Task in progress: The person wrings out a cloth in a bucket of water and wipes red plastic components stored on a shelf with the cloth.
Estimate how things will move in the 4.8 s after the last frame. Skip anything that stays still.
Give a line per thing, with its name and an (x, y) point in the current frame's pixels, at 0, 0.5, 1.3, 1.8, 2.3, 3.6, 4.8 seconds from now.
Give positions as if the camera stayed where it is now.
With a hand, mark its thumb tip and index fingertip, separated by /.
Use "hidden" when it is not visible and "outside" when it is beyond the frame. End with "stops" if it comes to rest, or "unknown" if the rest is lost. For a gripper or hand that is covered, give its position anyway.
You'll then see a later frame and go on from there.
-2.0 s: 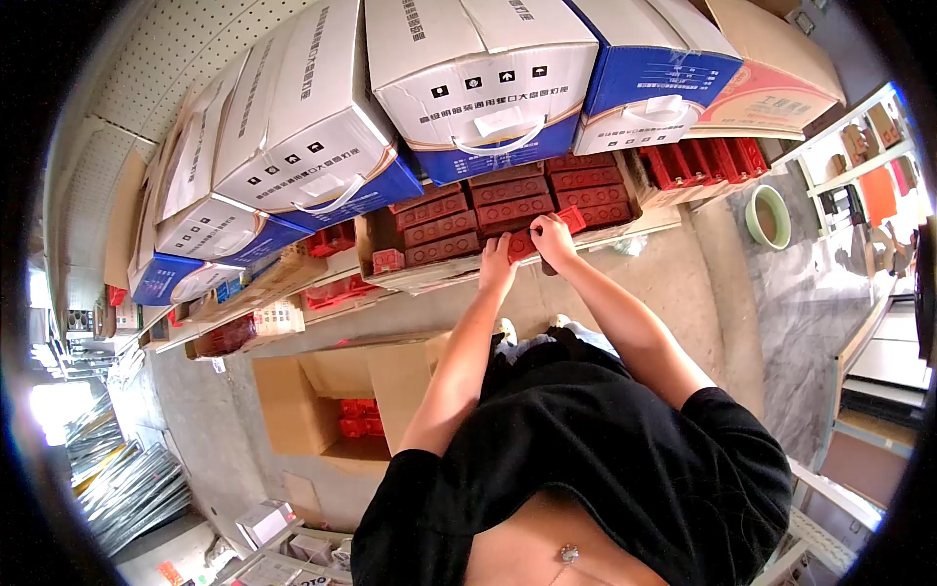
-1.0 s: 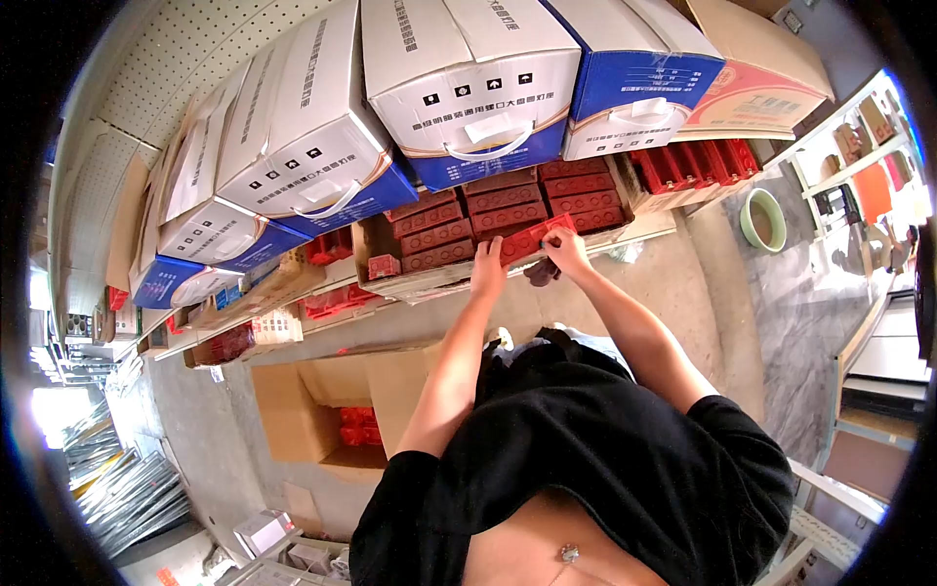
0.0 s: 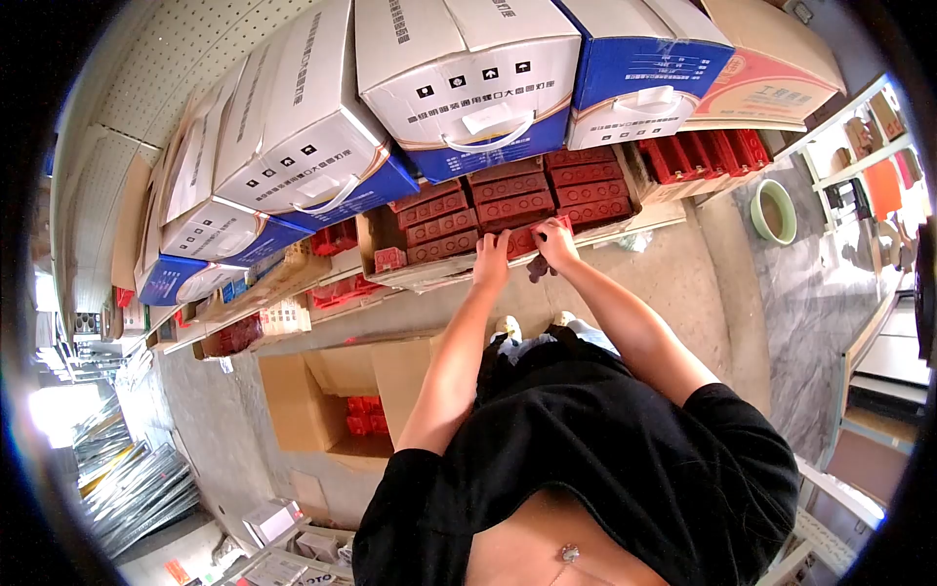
red plastic junction box: (527, 239) (535, 234) (534, 239) (531, 235) (522, 236) (525, 233) (501, 231)
dark brown cloth: (539, 267) (542, 267) (554, 262) (562, 258) (546, 259) (555, 261) (536, 247)
left hand: (501, 260)/(506, 231) (516, 254)/(511, 235) (518, 253)/(511, 238) (502, 257)/(507, 220) (500, 255)/(508, 220) (504, 252)/(506, 222) (520, 242)/(492, 215)
right hand: (536, 236)/(537, 232) (540, 234)/(541, 231) (533, 235)/(532, 233) (571, 222)/(573, 218) (540, 224)/(541, 222) (557, 223)/(556, 222) (536, 218)/(539, 213)

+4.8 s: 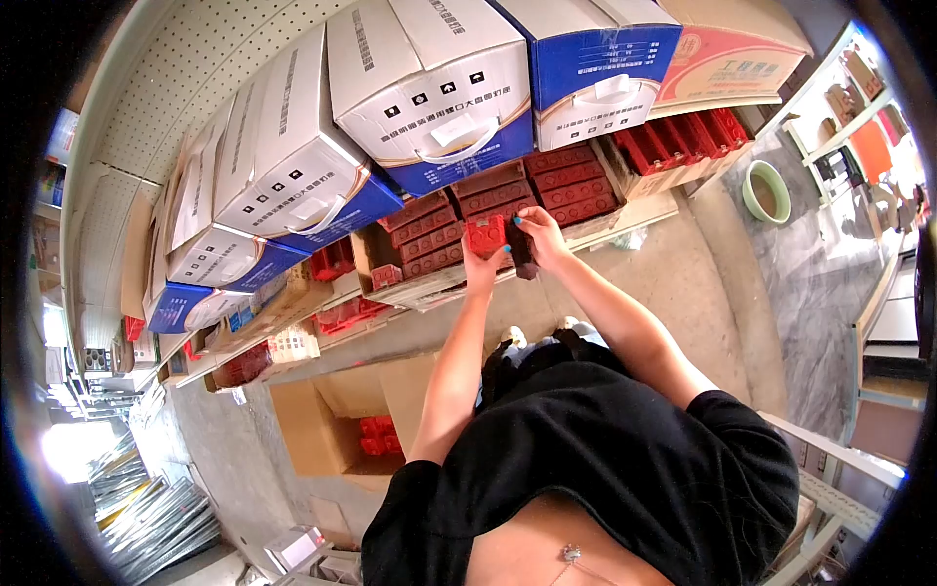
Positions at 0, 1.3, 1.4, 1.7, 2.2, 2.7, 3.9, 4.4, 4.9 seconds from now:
red plastic junction box: (486, 237) (469, 242) (462, 248) (448, 275) (452, 281) (465, 261) (529, 236) (513, 240) (519, 244)
dark brown cloth: (521, 249) (502, 280) (500, 276) (539, 228) (523, 252) (470, 290) (484, 248) (502, 261) (512, 264)
left hand: (505, 246)/(476, 223) (438, 243)/(470, 230) (425, 252)/(452, 234) (411, 265)/(433, 242) (419, 265)/(447, 247) (436, 258)/(455, 235) (463, 231)/(459, 222) (503, 253)/(487, 230) (518, 269)/(511, 242)
right hand: (518, 221)/(520, 216) (512, 270)/(501, 250) (518, 260)/(506, 240) (558, 212)/(550, 203) (536, 217)/(509, 225) (469, 280)/(462, 241) (542, 226)/(532, 218) (525, 230)/(517, 221) (526, 231)/(518, 226)

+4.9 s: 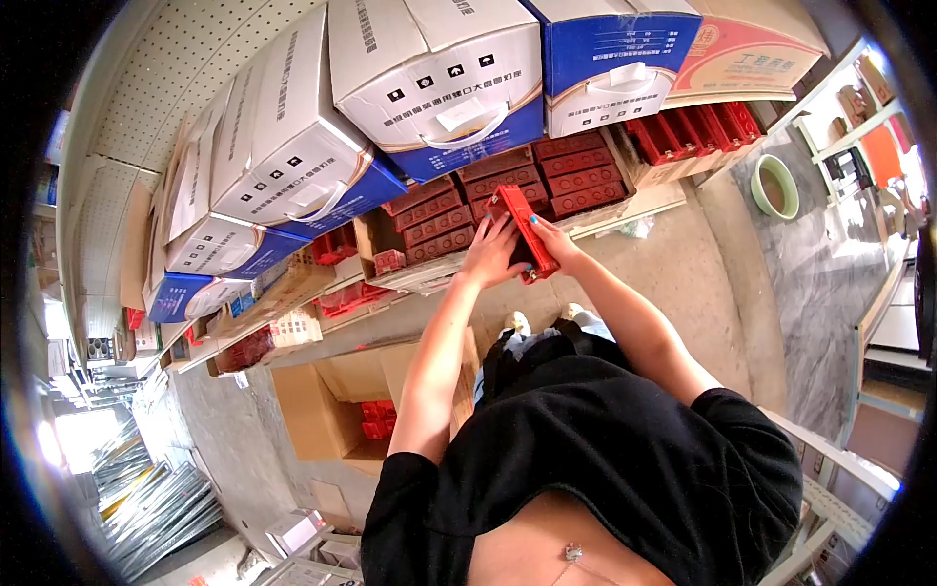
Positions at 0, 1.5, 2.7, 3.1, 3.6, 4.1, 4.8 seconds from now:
red plastic junction box: (526, 231) (531, 235) (543, 226) (540, 228) (534, 238) stops
dark brown cloth: (518, 252) (532, 269) (537, 249) (551, 283) (531, 257) (513, 250) (504, 240)
left hand: (524, 258)/(518, 230) (528, 283)/(538, 265) (539, 276)/(543, 251) (548, 288)/(551, 274) (526, 279)/(532, 256) (500, 243)/(516, 225) (492, 233)/(494, 227)
right hand: (533, 219)/(525, 213) (541, 225)/(531, 220) (562, 216)/(549, 208) (556, 220)/(545, 209) (548, 225)/(536, 226) (541, 233)/(532, 225) (546, 226)/(534, 228)

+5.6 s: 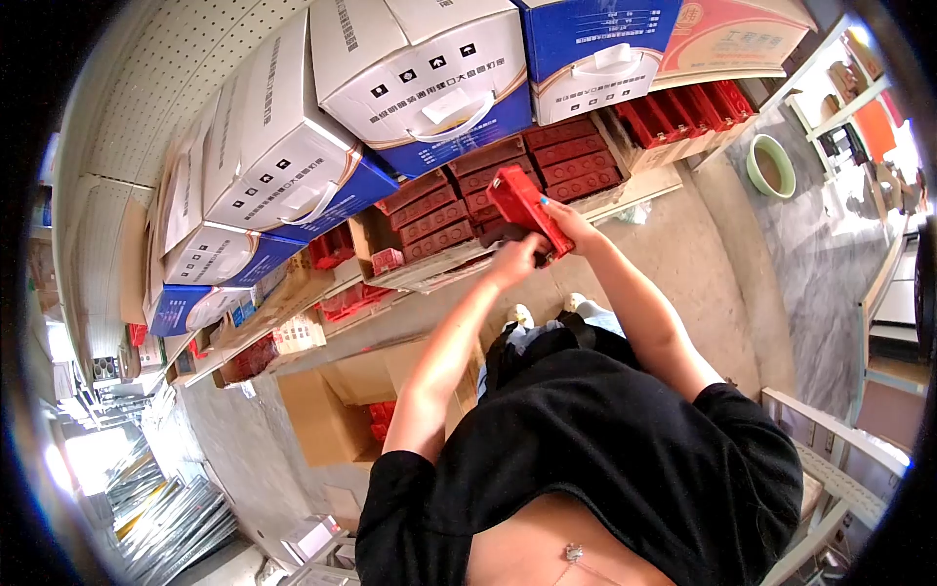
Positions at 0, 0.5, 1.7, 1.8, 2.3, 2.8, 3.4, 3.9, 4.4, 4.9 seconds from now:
red plastic junction box: (530, 212) (542, 208) (545, 216) (546, 217) (536, 225) (534, 232) (525, 245) (529, 238) (521, 237) (514, 237)
dark brown cloth: (517, 239) (528, 249) (530, 259) (523, 253) (490, 220) (490, 224) (482, 242) (484, 240) (481, 209) (483, 213)
left hand: (530, 254)/(544, 241) (548, 265)/(545, 245) (535, 261)/(523, 247) (510, 244)/(498, 230) (477, 194)/(469, 192) (494, 217)/(493, 210) (486, 223)/(492, 216) (468, 221)/(468, 216) (496, 199)/(477, 188) (490, 205)/(479, 198)
right hand: (543, 203)/(529, 195) (563, 201)/(539, 209) (564, 202)/(541, 214) (564, 201)/(542, 214) (550, 206)/(536, 221) (544, 212)/(526, 226) (537, 224)/(525, 234) (546, 220)/(529, 234) (529, 227)/(519, 217) (522, 232)/(514, 219)

